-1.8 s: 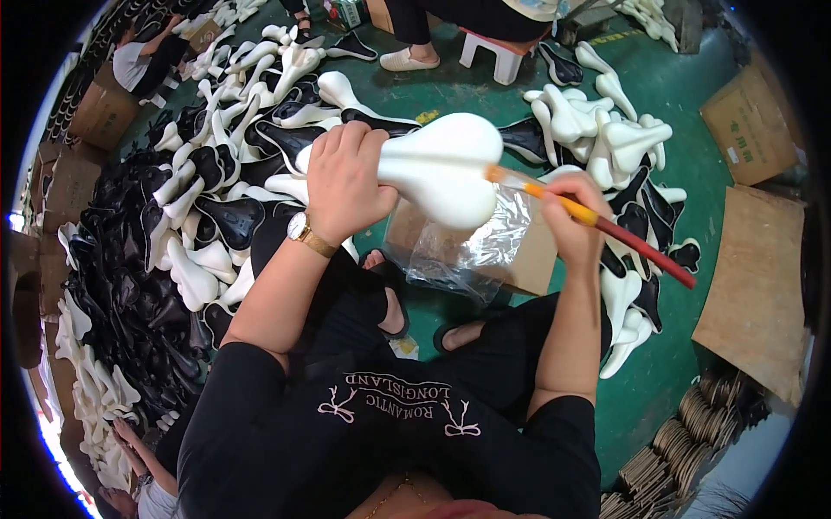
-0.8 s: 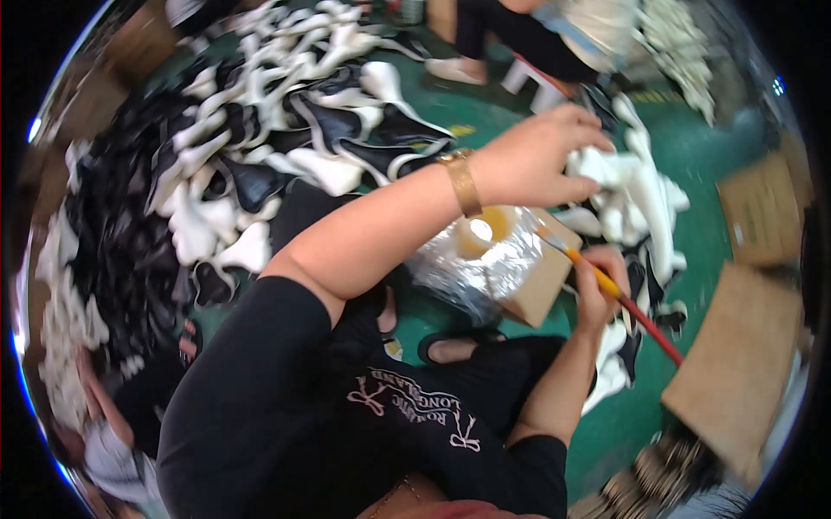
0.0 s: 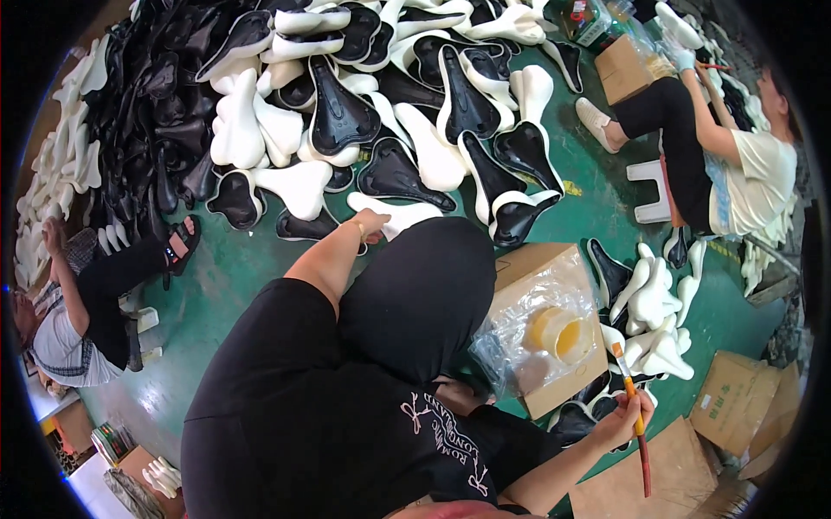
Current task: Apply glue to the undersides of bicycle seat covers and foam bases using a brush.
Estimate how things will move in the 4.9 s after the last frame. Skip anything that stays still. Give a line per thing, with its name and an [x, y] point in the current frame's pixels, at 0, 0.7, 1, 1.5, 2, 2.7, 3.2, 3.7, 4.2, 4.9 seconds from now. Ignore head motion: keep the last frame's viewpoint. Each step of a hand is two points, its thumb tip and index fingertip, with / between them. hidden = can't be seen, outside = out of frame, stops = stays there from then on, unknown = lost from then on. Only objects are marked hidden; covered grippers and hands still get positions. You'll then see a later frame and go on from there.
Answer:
red and yellow glue brush: [636, 413] [643, 416] [625, 438] [613, 420] [609, 392] [609, 428] [611, 429] [610, 427] [618, 400] [589, 431]
white foam saddle with black underside: [400, 215] [378, 214] [367, 142] [212, 8] [530, 376] [544, 379] [552, 360] [552, 346] [560, 325] [582, 339]
left hand: [390, 217]/[378, 224] [374, 200]/[368, 198] [353, 138]/[361, 137] [195, 142]/[318, 37] [506, 375]/[505, 331] [513, 379]/[519, 343] [494, 372]/[527, 321] [479, 366]/[529, 310] [494, 346]/[543, 290] [542, 371]/[568, 306]
right hand: [637, 398]/[637, 396] [641, 393]/[643, 389] [626, 414]/[630, 411] [604, 385]/[606, 383] [593, 360]/[594, 358] [595, 398]/[599, 398] [592, 400]/[595, 401] [599, 396]/[603, 396] [598, 368]/[599, 366] [569, 401]/[575, 402]

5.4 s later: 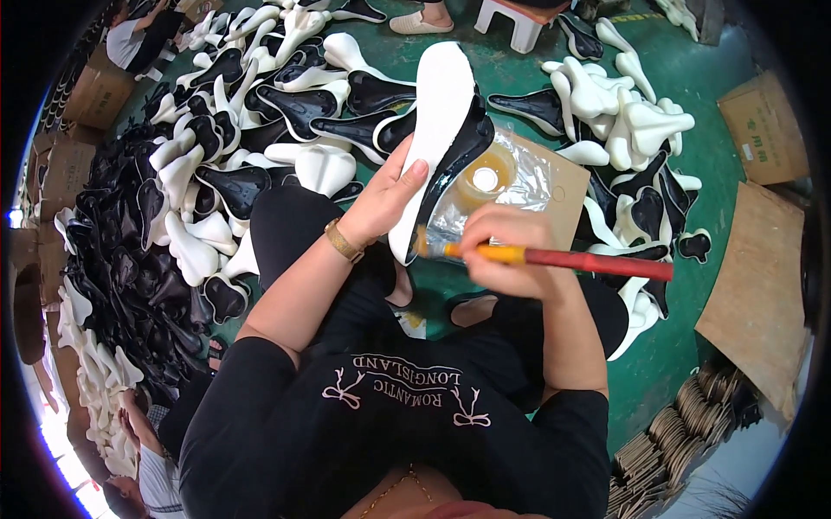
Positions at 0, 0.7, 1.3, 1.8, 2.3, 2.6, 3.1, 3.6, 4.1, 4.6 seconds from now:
red and yellow glue brush: [543, 257] [550, 180] [589, 194] [587, 191] [562, 177] [609, 189] [589, 232] [576, 223] [638, 204] [623, 224]
white foam saddle with black underside: [441, 140] [320, 150] [339, 186] [367, 224] [388, 190] [405, 189] [421, 179] [401, 149] [433, 129] [440, 139]
left hand: [427, 161]/[435, 132] [395, 172]/[392, 138] [419, 156]/[426, 137] [447, 188]/[461, 158] [428, 149]/[437, 131] [434, 150]/[450, 125] [453, 134]/[459, 102] [419, 100]/[414, 67] [361, 125]/[371, 92] [378, 135]/[390, 101]
right hand: [480, 247]/[479, 241] [515, 173]/[518, 170] [537, 172]/[539, 172] [549, 175]/[548, 175] [524, 172]/[526, 170] [562, 171]/[561, 172] [528, 232]/[532, 226] [530, 218]/[533, 210] [616, 185]/[619, 178] [578, 192]/[585, 186]

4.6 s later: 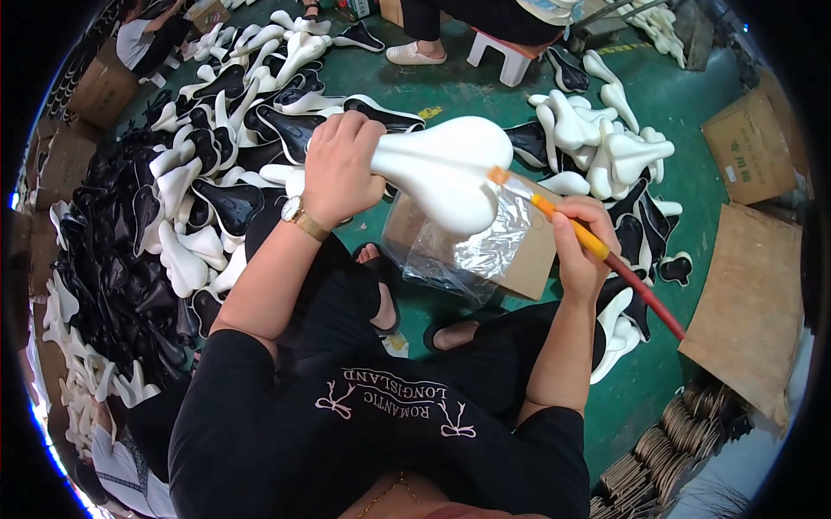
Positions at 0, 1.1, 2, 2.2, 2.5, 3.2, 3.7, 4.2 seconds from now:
red and yellow glue brush: [595, 245] [666, 255] [565, 219] [538, 213] [571, 214] [569, 226] [551, 207] [579, 211]
white foam saddle with black underside: [428, 169] [634, 155] stops
white foam saddle with black underside: hidden [305, 200] [195, 135] [252, 157] [391, 239] [399, 217] [410, 196] [423, 189]
left hand: [371, 163]/[383, 131] [305, 190]/[296, 191] [192, 171]/[237, 140] [229, 170]/[290, 156] [368, 224]/[395, 246] [378, 235]/[401, 197] [398, 250]/[395, 172] [413, 247]/[408, 164]
right hand: [552, 218]/[559, 211] [666, 240]/[665, 234] [526, 204]/[530, 196] [503, 207]/[508, 202] [526, 200]/[527, 195] [521, 222]/[523, 218] [513, 200]/[515, 195] [527, 196]/[527, 197]

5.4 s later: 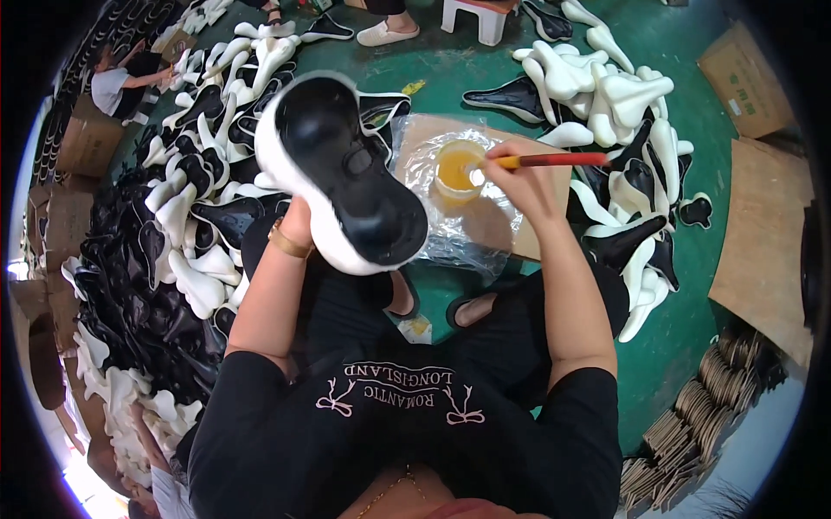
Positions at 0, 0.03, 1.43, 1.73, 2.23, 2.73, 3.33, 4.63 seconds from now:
red and yellow glue brush: [532, 161] [523, 163] [549, 152] [573, 159] [555, 201] [579, 174] [531, 170] [674, 195]
white foam saddle with black underside: [340, 175] [342, 178] [393, 205] [395, 205] [387, 149] [359, 134] [415, 150] [632, 97]
white foam saddle with black underside: [229, 218] [229, 218] [229, 218] [229, 218] [229, 218] [229, 218] [229, 218] [226, 239]
left hand: [378, 168]/[374, 137] [384, 167]/[381, 135] [421, 172]/[436, 142] [425, 167]/[441, 136] [395, 103]/[385, 74] [361, 110]/[345, 79] [374, 153]/[377, 121] [222, 248]/[213, 258]
right hand: [497, 163]/[501, 157] [491, 167]/[494, 162] [508, 154]/[511, 154] [517, 156]/[520, 153] [489, 210]/[495, 209] [525, 162]/[528, 158] [484, 160]/[490, 149] [666, 177]/[663, 175]

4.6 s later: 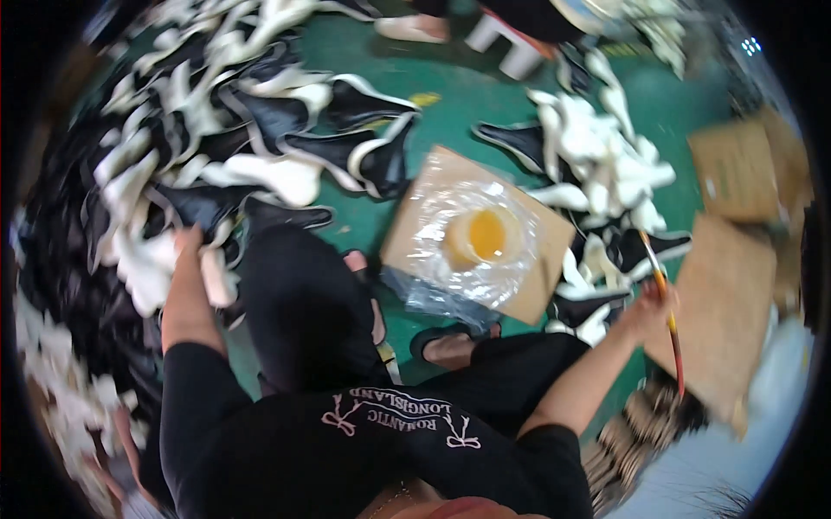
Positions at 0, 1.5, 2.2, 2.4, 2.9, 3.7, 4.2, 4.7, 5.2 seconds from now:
red and yellow glue brush: [667, 309] [615, 296] [594, 288] [603, 295] [607, 294] [613, 290] [575, 329] [611, 308] [610, 279]
white foam saddle with black underside: [201, 208] [424, 231] [432, 283] [434, 280] [449, 245] [471, 221] [500, 200] [488, 163] [362, 199]
left hand: [194, 217]/[182, 225] [418, 357]/[428, 264] [432, 289]/[443, 286] [438, 297]/[448, 265] [439, 314]/[446, 238] [461, 285]/[463, 206] [496, 215]/[497, 184] [495, 204]/[482, 145] [358, 181]/[428, 178]
right hand: [667, 292]/[665, 289] [602, 264]/[578, 254] [560, 267]/[558, 260] [566, 274]/[565, 268] [562, 284]/[557, 280] [569, 269]/[567, 262] [529, 316]/[524, 314] [561, 290]/[559, 284] [570, 255]/[569, 249]

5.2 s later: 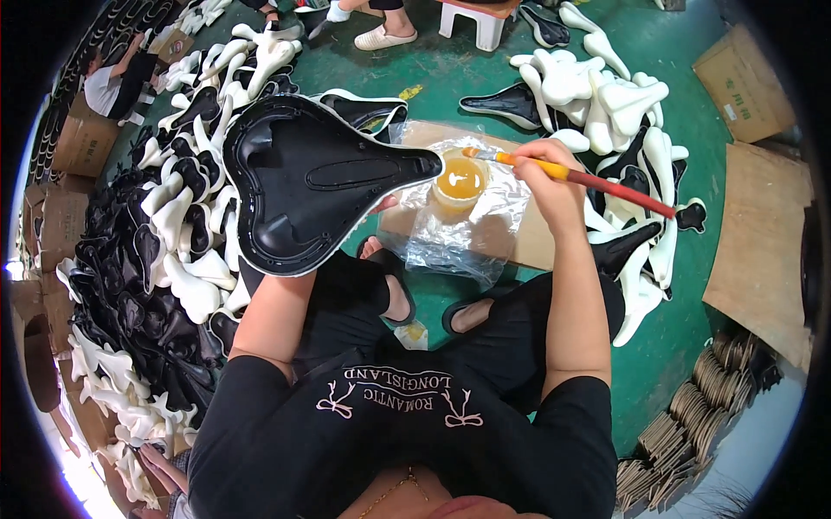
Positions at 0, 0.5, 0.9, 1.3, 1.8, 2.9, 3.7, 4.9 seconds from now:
red and yellow glue brush: [571, 175] [570, 174] [574, 174] [576, 171] [561, 211] [618, 187] [564, 224] [626, 176]
white foam saddle with black underside: [318, 179] [356, 236] [373, 214] [386, 207] [396, 191] [395, 138] [402, 141] [580, 92]
left hand: [288, 155]/[348, 139] [408, 198]/[419, 163] [412, 178]/[419, 144] [408, 162]/[419, 144] [423, 156]/[425, 123] [328, 157]/[328, 121] [338, 161]/[342, 124] [283, 205]/[273, 197]
right hand: [516, 164]/[514, 160] [523, 164]/[517, 165] [521, 164]/[517, 162] [523, 166]/[518, 164] [506, 217]/[501, 213] [594, 167]/[590, 156] [537, 204]/[529, 194] [629, 173]/[622, 161]

